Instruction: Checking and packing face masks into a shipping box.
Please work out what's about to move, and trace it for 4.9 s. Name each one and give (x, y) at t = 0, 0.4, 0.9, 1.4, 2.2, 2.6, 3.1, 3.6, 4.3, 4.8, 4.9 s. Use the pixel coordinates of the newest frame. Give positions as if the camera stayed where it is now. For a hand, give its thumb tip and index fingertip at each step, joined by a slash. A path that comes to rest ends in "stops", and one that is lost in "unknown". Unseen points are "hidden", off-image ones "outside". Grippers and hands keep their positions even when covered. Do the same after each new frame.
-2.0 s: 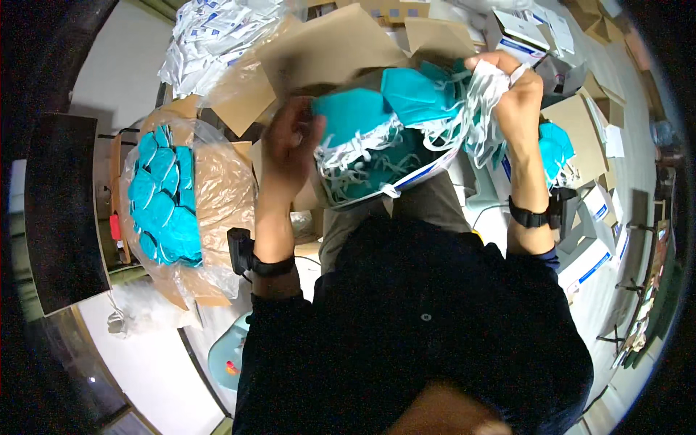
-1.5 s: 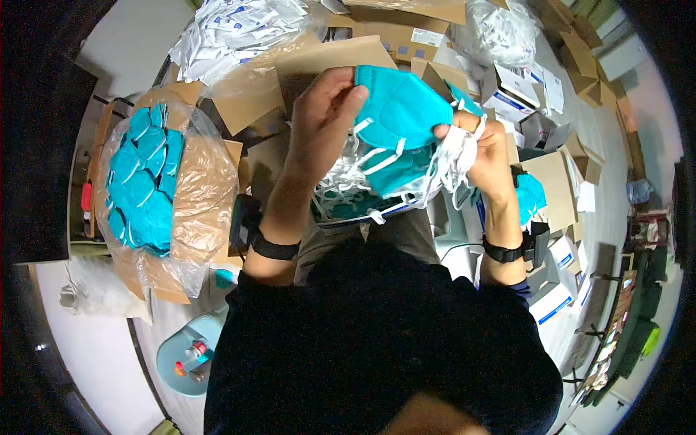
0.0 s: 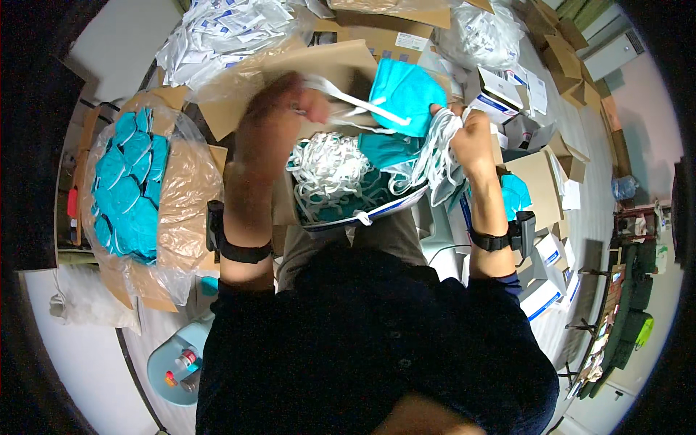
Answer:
bunch of teal masks with white straps: (419, 158) (401, 166) (412, 151) (440, 126) (407, 134) (416, 123) (391, 99) (386, 99) (353, 97) (343, 106) (324, 117)
left hand: (307, 91)/(320, 110) (406, 112)/(396, 143) (401, 138)/(391, 155) (380, 171)/(367, 186) (362, 133)/(366, 139) (339, 143)/(348, 135) (310, 111)/(310, 104) (313, 105)/(365, 118) (359, 116)/(374, 131) (344, 117)/(352, 117) (337, 140)/(335, 129)
right hand: (434, 115)/(437, 123) (399, 153)/(391, 101) (420, 118)/(413, 118) (487, 88)/(485, 85) (443, 89)/(432, 90) (464, 91)/(456, 89) (429, 39)/(419, 46) (346, 184)/(333, 174) (364, 201)/(340, 181) (406, 200)/(396, 182) (412, 187)/(424, 157)

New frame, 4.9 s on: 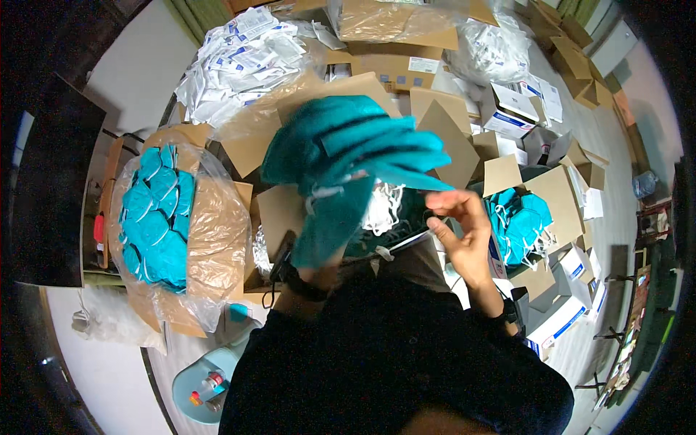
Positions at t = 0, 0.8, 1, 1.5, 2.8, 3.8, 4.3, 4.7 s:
bunch of teal masks with white straps: (346, 158) (352, 186) (350, 188) (362, 175) stops
teal face mask: hidden (388, 165) (387, 163) (374, 158) (334, 151) (363, 218) (300, 190) (357, 217)
left hand: (359, 181)/(357, 170) (377, 218)/(390, 218) (359, 236)/(361, 244) (378, 183)/(375, 186) (360, 193)/(355, 185) (365, 192)/(351, 192) (302, 169)/(295, 172) (350, 203)/(347, 195)
right hand: (430, 225)/(440, 195) (423, 177)/(431, 170) (426, 174)/(433, 166) (414, 164)/(408, 159) (389, 172)/(385, 161) (382, 203)/(390, 194) (401, 225)/(403, 226) (374, 200)/(370, 195)

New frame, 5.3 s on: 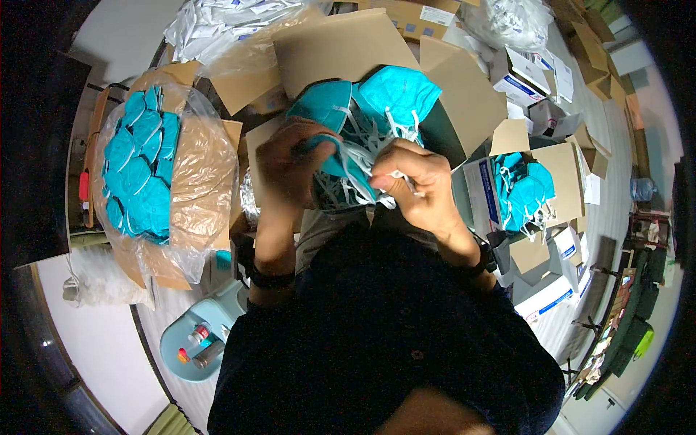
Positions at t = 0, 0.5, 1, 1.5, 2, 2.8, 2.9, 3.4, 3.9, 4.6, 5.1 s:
teal face mask: (346, 165) (279, 191) (330, 194) (347, 201) (346, 202) (353, 195) (354, 192) (354, 199) (328, 209) hidden hidden
teal face mask: (324, 104) (324, 104) (329, 109) (364, 121) (344, 106) (322, 99) (320, 96) (340, 104) (351, 102) hidden hidden
stack of teal masks: hidden hidden hidden hidden hidden hidden hidden hidden hidden (211, 159) (336, 192)
left hand: (330, 147)/(327, 135) (286, 124)/(277, 126) (341, 130)/(330, 126) (356, 144)/(352, 147) (345, 137)/(336, 134) (323, 120)/(311, 122) (323, 121)/(312, 120) (325, 137)/(317, 154) (335, 133)/(337, 124) (176, 114)/(196, 123) (350, 125)/(340, 123)
right hand: (375, 178)/(380, 175) (373, 128)/(374, 124) (355, 125)/(359, 123) (395, 86)/(407, 92) (352, 132)/(361, 124) (354, 145)/(362, 135) (348, 145)/(357, 138) (391, 120)/(392, 118) (360, 146)/(350, 136) (337, 185)/(336, 173) (402, 119)/(406, 115)

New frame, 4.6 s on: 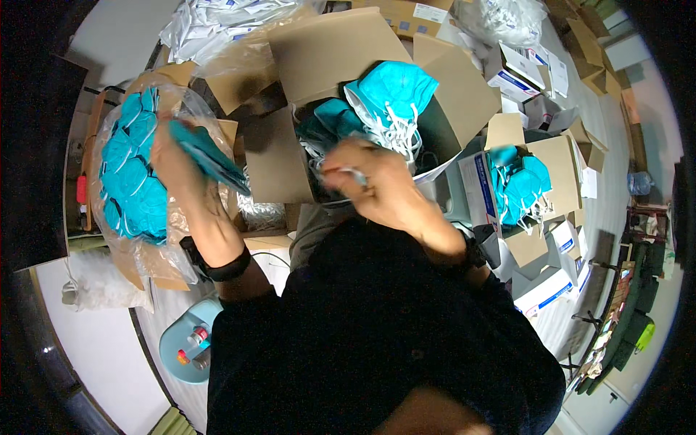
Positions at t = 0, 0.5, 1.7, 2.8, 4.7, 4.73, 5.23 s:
teal face mask: (396, 89) (393, 84) (380, 123) (356, 99) (338, 92) (332, 95) (240, 128)
stack of teal masks: (207, 156) (332, 186) (360, 204) (317, 193) (333, 186) (327, 185) (250, 171)
left hand: (172, 111)/(192, 120) (344, 119)/(334, 117) (365, 142)/(343, 160) (316, 116)/(318, 131) (304, 109)/(306, 116) (295, 108)/(299, 114) (193, 115)/(219, 112)
right hand: (332, 178)/(331, 166) (396, 113)/(400, 109) (421, 94)/(420, 89) (404, 123)/(402, 91) (350, 146)/(350, 148) (350, 151)/(351, 154) (407, 131)/(414, 121)

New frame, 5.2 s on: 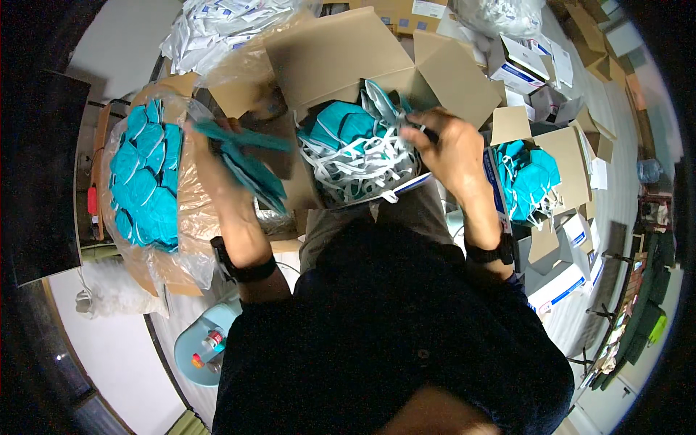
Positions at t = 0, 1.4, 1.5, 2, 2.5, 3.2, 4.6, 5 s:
teal face mask: hidden (361, 113) (352, 92) (349, 97) (314, 110) (385, 92) (208, 79) hidden
stack of teal masks: (254, 177) (352, 194) (348, 182) (369, 186) (312, 209) (354, 190) (247, 155) (303, 177)
left hand: (197, 127)/(222, 122) (336, 125)/(321, 146) (324, 113)/(315, 131) (359, 121)/(354, 122) (292, 143)/(292, 132) (366, 119)/(355, 112) (196, 116)/(197, 110) (270, 113)/(276, 128)
right hand: (407, 131)/(415, 120) (437, 77)/(439, 79) (417, 80)/(419, 72) (388, 117)/(394, 111) (418, 97)/(411, 85) (403, 81)/(407, 65) (409, 158)/(412, 158) (392, 108)/(397, 102)

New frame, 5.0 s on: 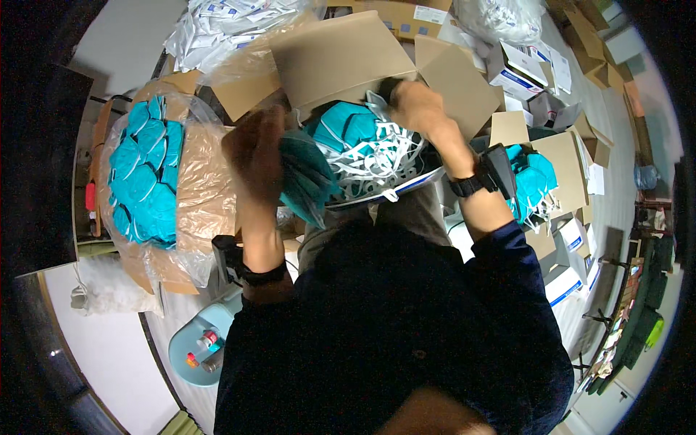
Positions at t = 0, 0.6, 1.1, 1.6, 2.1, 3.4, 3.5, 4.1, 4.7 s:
teal face mask: hidden (368, 97) (348, 110) (333, 102) (349, 97) (340, 86) (343, 89) (254, 88) hidden
stack of teal masks: (304, 176) (381, 189) (350, 187) (367, 188) (328, 208) (347, 180) (350, 183) (263, 167) (302, 178)
left hand: (274, 112)/(278, 127) (396, 127)/(374, 120) (326, 120)/(316, 144) (347, 126)/(333, 128) (329, 131)/(324, 107) (322, 118)/(315, 118) (325, 119)/(318, 119) (216, 118)/(215, 105) (282, 118)/(281, 140)
right hand: (392, 111)/(397, 106) (395, 101)/(390, 103) (439, 101)/(437, 103) (372, 138)/(377, 128) (408, 114)/(403, 74) (358, 138)/(366, 126) (356, 141)/(362, 129) (412, 144)/(396, 136) (416, 96)/(413, 96)

